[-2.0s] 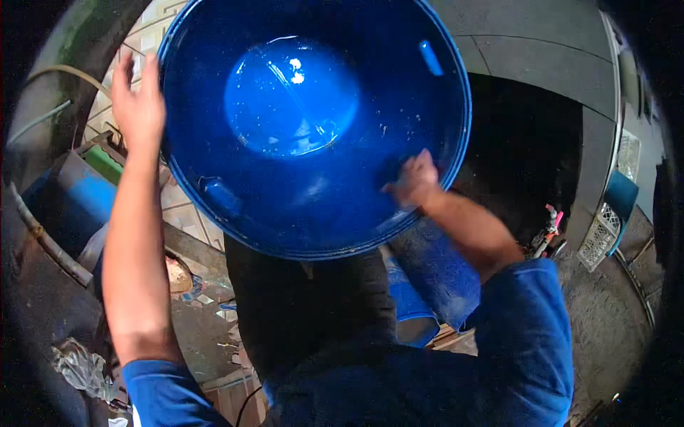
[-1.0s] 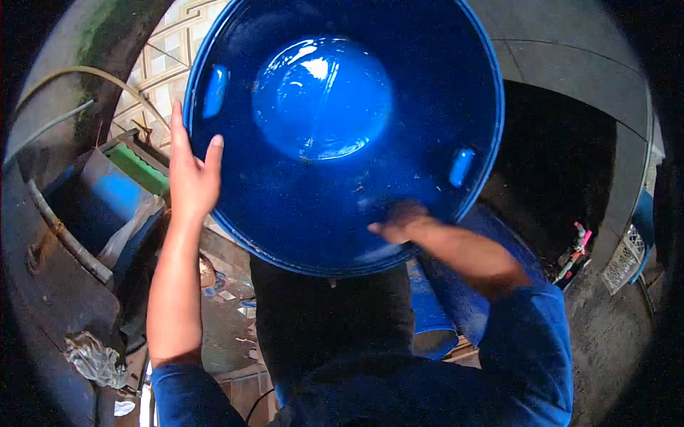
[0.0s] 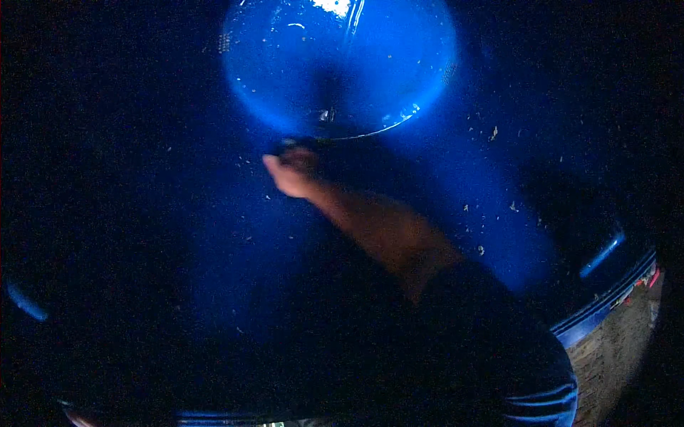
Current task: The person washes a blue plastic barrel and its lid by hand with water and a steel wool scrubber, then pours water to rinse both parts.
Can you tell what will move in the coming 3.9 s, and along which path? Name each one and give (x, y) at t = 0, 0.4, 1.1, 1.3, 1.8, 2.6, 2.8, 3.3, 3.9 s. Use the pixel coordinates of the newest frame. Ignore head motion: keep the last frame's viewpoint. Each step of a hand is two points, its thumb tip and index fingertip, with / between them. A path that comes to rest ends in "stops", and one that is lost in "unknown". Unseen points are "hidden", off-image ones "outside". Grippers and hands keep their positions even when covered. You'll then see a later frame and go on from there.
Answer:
steel wool scrubber: (289, 148) hidden hidden hidden hidden hidden hidden hidden (257, 194)
right hand: (280, 153)/(291, 155) (405, 63)/(433, 52) (320, 88)/(330, 51) (325, 57)/(327, 25) (286, 48)/(286, 16) (413, 42)/(447, 31) (368, 111)/(403, 106) (411, 125)/(419, 118) (256, 236)/(269, 199)

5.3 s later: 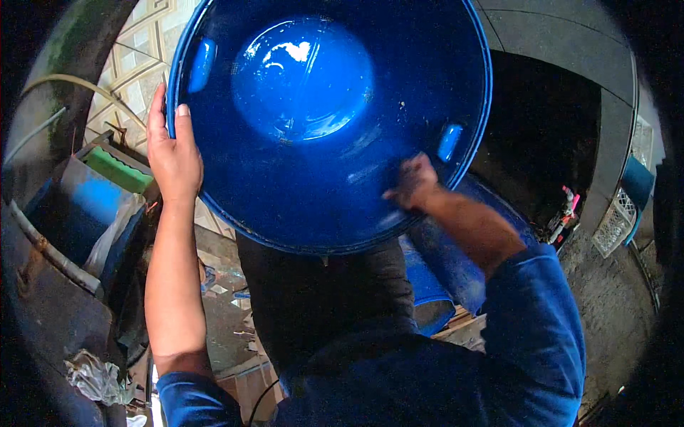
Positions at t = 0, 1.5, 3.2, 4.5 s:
large blue plastic barrel: (324, 101) (326, 97) hidden (282, 102)
steel wool scrubber: (406, 171) (433, 158) hidden hidden
left hand: (177, 109)/(161, 90) (170, 124)/(151, 103) unknown
right hand: (373, 202)/(385, 176) (419, 173)/(424, 162) (362, 91)/(375, 82) (243, 102)/(241, 81)

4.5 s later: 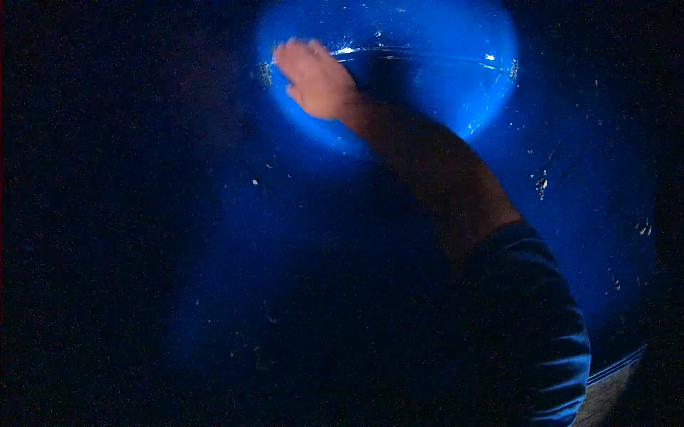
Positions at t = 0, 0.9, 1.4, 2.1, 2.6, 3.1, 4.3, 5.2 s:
large blue plastic barrel: (358, 160) (371, 156) (401, 175) (407, 200) (446, 243) (486, 269) (498, 292) (500, 281)
steel wool scrubber: hidden (296, 100) hidden hidden (256, 233) (477, 340) hidden (478, 341)
left hand: (135, 376)/(83, 308) (136, 378)/(76, 299) (136, 371)/(72, 285) (108, 403)/(49, 343) unknown
right hand: (288, 96)/(277, 62) (302, 138)/(290, 103) (410, 1)/outside (408, 154)/(425, 140) (265, 281)/(273, 231) (461, 361)/(481, 331) unknown

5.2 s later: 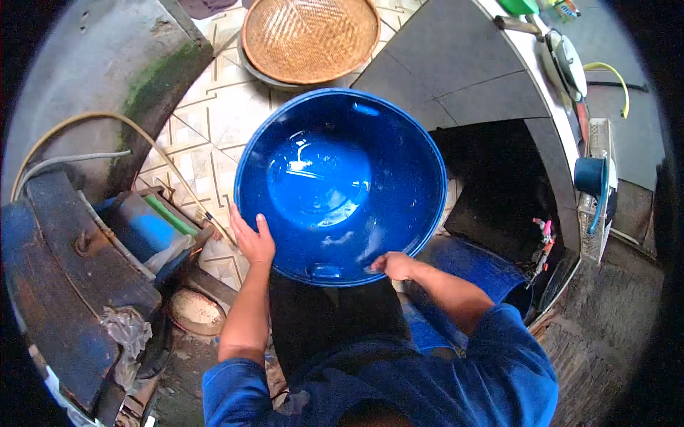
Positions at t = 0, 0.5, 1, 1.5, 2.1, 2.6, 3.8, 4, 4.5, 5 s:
steel wool scrubber: (373, 268) (344, 268) (284, 267) (272, 290) (289, 270) (316, 259) (303, 266) (294, 273) (267, 281) (312, 262)
teal plastic water dipper: (591, 176) (591, 176) (591, 176) (585, 166) (565, 254) (514, 331) (503, 297) (420, 252) (404, 202) (427, 285)
left hand: (257, 216)/(229, 205) (290, 244)/(288, 223) (263, 240)/(279, 229) (252, 265)/(269, 257) (274, 242)/(289, 243) (312, 228)/(325, 233) (292, 239)/(298, 240) (279, 247)/(287, 246) (249, 259)/(257, 259) (304, 246)/(308, 242)
right hand: (381, 265)/(376, 268) (344, 242)/(334, 236) (527, 207)/(542, 199) (575, 175)/(568, 176) (537, 284)/(532, 277) (488, 333)/(489, 335) (501, 332)/(497, 323) (443, 275)/(435, 273) (419, 210)/(409, 209) (427, 305)/(421, 300)

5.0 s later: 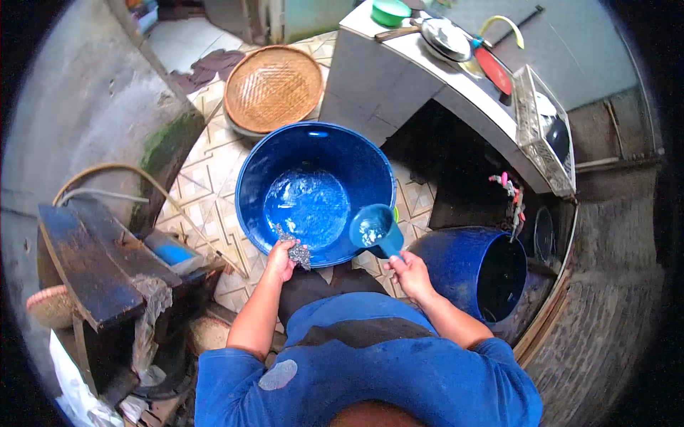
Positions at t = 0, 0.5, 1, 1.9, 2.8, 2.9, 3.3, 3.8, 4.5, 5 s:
steel wool scrubber: (298, 253) (302, 220) (307, 184) (275, 198) (262, 239) (291, 250) (321, 228) (368, 193) (283, 227) (288, 239)
teal plastic water dipper: (376, 231) (398, 177) (520, 269) (501, 238) (301, 201) (321, 207) (384, 207) (512, 243) (498, 264) (416, 209)
left hand: (289, 240)/(293, 237) (319, 173)/(320, 175) (302, 188)/(296, 180) (272, 213)/(262, 200) (275, 251)/(273, 247) (297, 260)/(293, 256) (360, 239)/(360, 235) (366, 205)/(357, 190) (284, 239)/(278, 230) (293, 250)/(285, 242)
right hand: (391, 256)/(387, 256) (381, 247)/(383, 237) (497, 285)/(499, 286) (498, 282)/(495, 278) (331, 248)/(332, 242) (347, 255)/(348, 248) (397, 272)/(399, 263) (488, 282)/(491, 281) (500, 289)/(495, 289) (454, 248)/(450, 243)

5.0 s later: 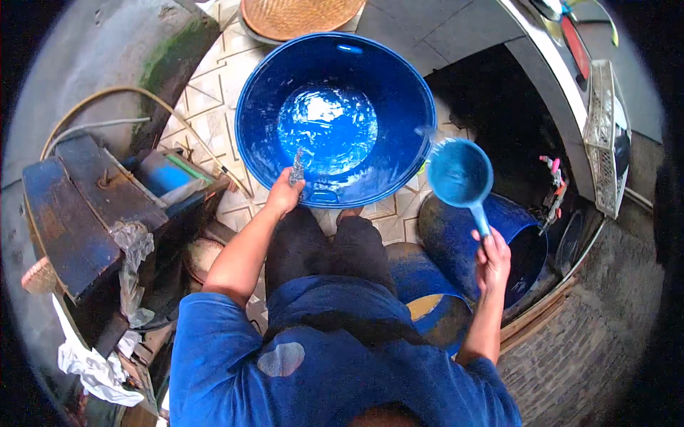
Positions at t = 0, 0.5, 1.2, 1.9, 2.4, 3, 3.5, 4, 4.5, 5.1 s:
large blue plastic barrel: (336, 121) (338, 121) (332, 116) (332, 116) (332, 116) (332, 116) (335, 125) (337, 119) (340, 100) (334, 103)
steel wool scrubber: (297, 169) (284, 174) (305, 152) (438, 100) (557, 60) (561, 67) stops
teal plastic water dipper: (460, 174) (401, 160) (351, 120) (530, 237) (517, 271) (556, 207) (602, 121) (595, 107) stops
left hand: (303, 181)/(295, 170) (292, 183)/(285, 173) (312, 138)/(312, 133) (431, 96)/(429, 90) (548, 57)/(519, 32) (280, 138)/(248, 132) (252, 165)/(248, 163) (261, 168)/(259, 167) (330, 102)/(317, 106) (207, 149)/(214, 157)
right hand: (488, 235)/(483, 224) (450, 182)/(451, 175) (387, 198)/(391, 188) (489, 270)/(495, 266) (474, 303)/(479, 300) (524, 258)/(522, 248) (595, 149)/(585, 140) (580, 172)/(563, 158) (347, 158)/(363, 140) (421, 95)/(419, 108)

